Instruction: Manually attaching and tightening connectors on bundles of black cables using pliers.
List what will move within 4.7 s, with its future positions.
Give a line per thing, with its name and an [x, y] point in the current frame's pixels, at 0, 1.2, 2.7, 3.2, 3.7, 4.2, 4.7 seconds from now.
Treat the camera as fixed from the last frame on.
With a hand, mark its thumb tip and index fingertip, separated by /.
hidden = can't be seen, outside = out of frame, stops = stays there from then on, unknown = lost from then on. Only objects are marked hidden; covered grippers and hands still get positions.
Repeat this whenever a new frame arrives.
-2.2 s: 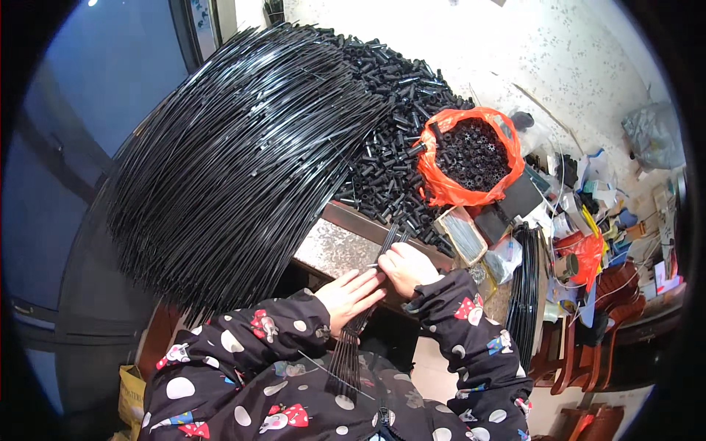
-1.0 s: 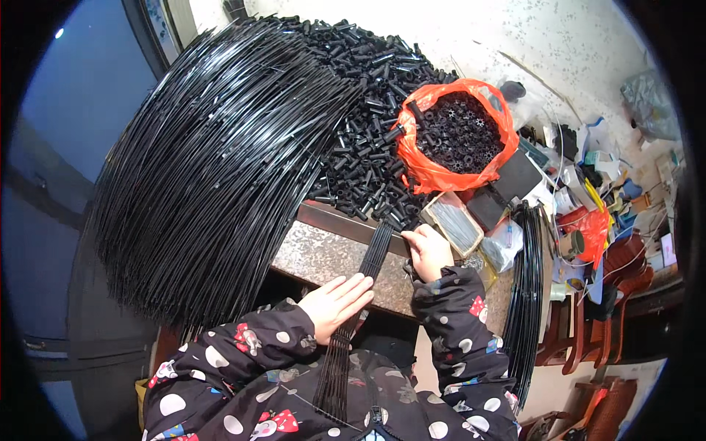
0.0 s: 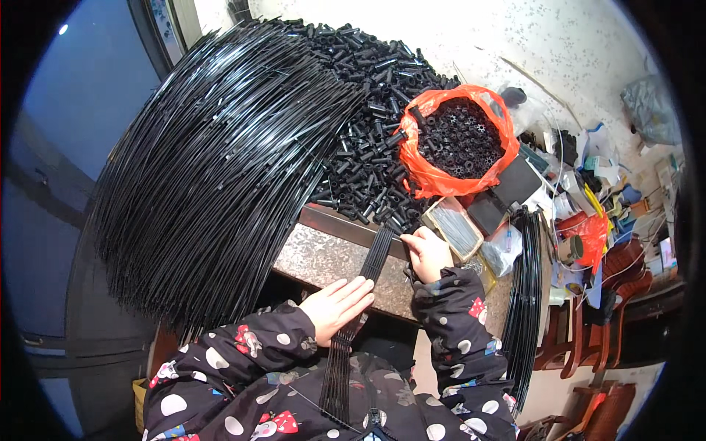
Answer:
bundle of thin black rods: [351, 318] [346, 322] [354, 320] [353, 324] [344, 331] [340, 357] [336, 387]
thin metal tie wire: [397, 236] [395, 236] [400, 238] [386, 233] [385, 239] [374, 245] hidden
left hand: [350, 331]/[370, 295] [345, 334]/[368, 295] [342, 344]/[373, 301] [344, 344]/[372, 303] [338, 348]/[364, 307] unknown
right hand: [412, 247]/[404, 238] [416, 247]/[407, 239] [420, 247]/[415, 240] [409, 241]/[405, 236] [416, 245]/[416, 239] [396, 251]/[395, 249] [343, 438]/[322, 410]

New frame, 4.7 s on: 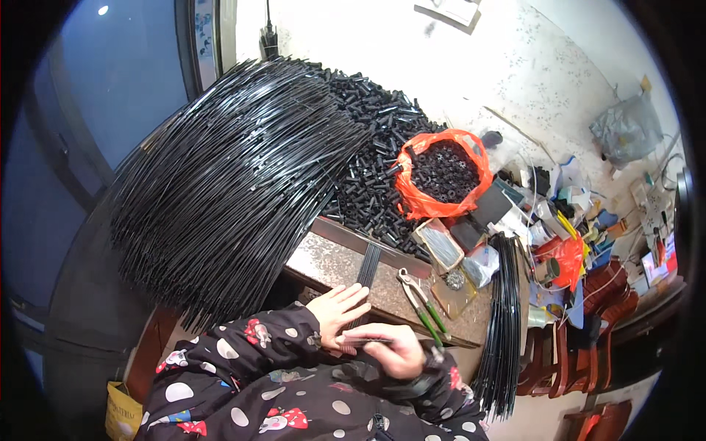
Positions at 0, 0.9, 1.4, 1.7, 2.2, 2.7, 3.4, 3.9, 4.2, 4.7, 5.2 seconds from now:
bundle of thin black rods: [353, 329] [338, 256] [452, 290] [389, 294] [377, 303] [367, 314] [370, 345] [347, 341] [340, 346] [347, 344] [347, 334]
thin metal tie wire: hidden hidden hidden hidden [397, 264] [381, 269] hidden hidden hidden [369, 295] [370, 285]
long black plastic sleeve connector: hidden hidden hidden hidden hidden hidden hidden [356, 246] [358, 250] [331, 278] [332, 269]
left hand: [351, 346]/[368, 304] [353, 237]/[370, 259] [464, 297]/[462, 246] [426, 245]/[430, 247] [397, 161]/[397, 159] [376, 256]/[377, 247] [382, 193]/[377, 186] [376, 252]/[377, 246] [378, 256]/[377, 252] [352, 293]/[361, 287] [348, 287]/[353, 280]
right hand: [367, 353]/[350, 326] [438, 276]/[416, 274] [452, 278]/[440, 271] [400, 280]/[381, 275] [394, 261]/[385, 261] [388, 272]/[387, 269] [394, 303]/[392, 299] [367, 297]/[371, 291] [355, 294]/[358, 286] [373, 297]/[380, 292] [367, 289]/[375, 283]

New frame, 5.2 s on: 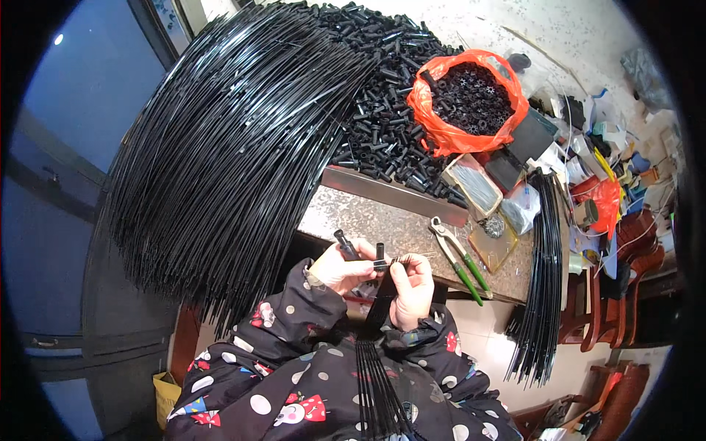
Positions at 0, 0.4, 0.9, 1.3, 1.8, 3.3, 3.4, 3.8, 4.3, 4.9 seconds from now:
bundle of thin black rods: [372, 329] [368, 327] [368, 330] [367, 335] [371, 337] [380, 358] [380, 358] [378, 371] [367, 372] [371, 364]
thin metal tie wire: [397, 261] [389, 263] [382, 265] [374, 269] [381, 267] [392, 285] [391, 284] [386, 312] [398, 301] [394, 295]
short black plastic connector: [381, 256] [375, 254] [377, 255] [378, 260] [385, 259] [376, 287] [375, 285] [369, 315] [378, 298] [380, 292]
long black plastic sleeve connector: [345, 245] [337, 245] [335, 247] [345, 278] [351, 275] [342, 274] [340, 274] [342, 294] [378, 267] [382, 263]
left hand: [368, 267]/[375, 255] [366, 266]/[373, 254] [367, 265]/[375, 251] [376, 280]/[374, 257] [384, 278]/[384, 260] [366, 296]/[370, 287] [365, 296]/[367, 286] [360, 325]/[368, 316] [397, 292]/[412, 278] [379, 287]/[392, 261]
right hand: [394, 266]/[404, 258] [387, 268]/[397, 258] [382, 271]/[393, 262] [384, 275]/[394, 263] [393, 273]/[386, 266] [386, 301]/[368, 294] [384, 299]/[367, 291] [377, 329]/[362, 320] [380, 315]/[373, 313] [384, 308]/[375, 305]

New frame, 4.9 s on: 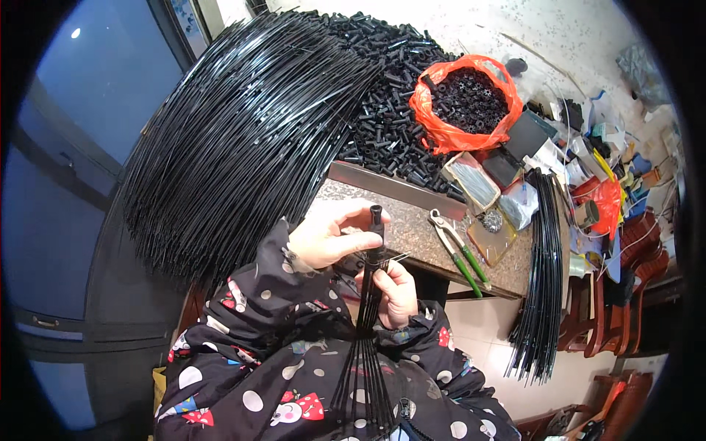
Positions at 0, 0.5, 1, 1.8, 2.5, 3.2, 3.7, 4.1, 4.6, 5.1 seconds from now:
bundle of thin black rods: [365, 329] [369, 333] [364, 338] [341, 329] [346, 327] [336, 325] [331, 331] [345, 344] [369, 322] [363, 305]
thin metal tie wire: [388, 260] [393, 262] [387, 267] [367, 274] [371, 275] [373, 278] [357, 284] hidden hidden hidden
short black plastic connector: [375, 257] [377, 264] [374, 270] [371, 269] [379, 276] [367, 276] [368, 285] hidden hidden hidden
long black plastic sleeve connector: [376, 223] [378, 235] [374, 244] [377, 248] [389, 256] [377, 252] [380, 270] [372, 313] [410, 266] [386, 259]
left hand: [373, 243]/[385, 222] [378, 255]/[380, 250] [369, 267]/[381, 250] [361, 281]/[357, 266] [361, 282]/[367, 268] [351, 273]/[352, 270] [350, 288]/[359, 274] [346, 312]/[346, 305] [371, 271]/[389, 244] [382, 299]/[386, 270]
right hand: [378, 272]/[371, 270] [383, 277]/[375, 274] [378, 281]/[370, 275] [372, 283]/[363, 274] [380, 286]/[369, 273] [372, 286]/[362, 272] [372, 295]/[356, 287] [357, 319]/[353, 299] [397, 294]/[385, 286] [378, 295]/[381, 286]

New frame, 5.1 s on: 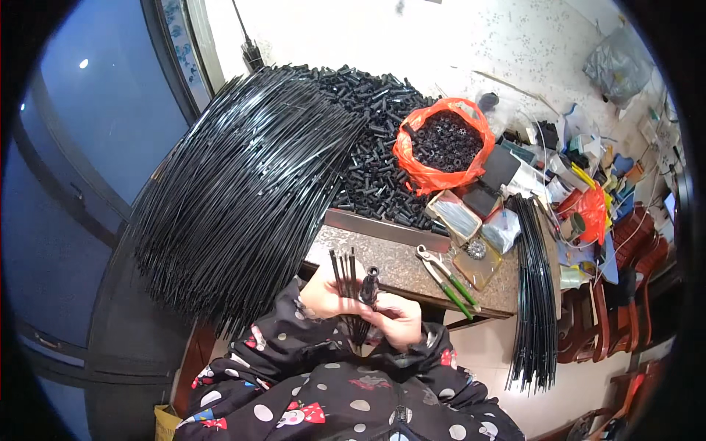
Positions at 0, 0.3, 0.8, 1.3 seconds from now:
bundle of thin black rods: [355, 320] [353, 320] [360, 305] [368, 285]
long black plastic sleeve connector: [371, 283] [363, 292] [368, 261] [372, 256]
left hand: [369, 313]/[370, 291] [356, 322]/[370, 298] [375, 293]/[376, 280] [384, 287]/[390, 273]
right hand: [367, 313]/[369, 306] [364, 317]/[375, 305] [370, 289]/[381, 283] [383, 291]/[392, 285]

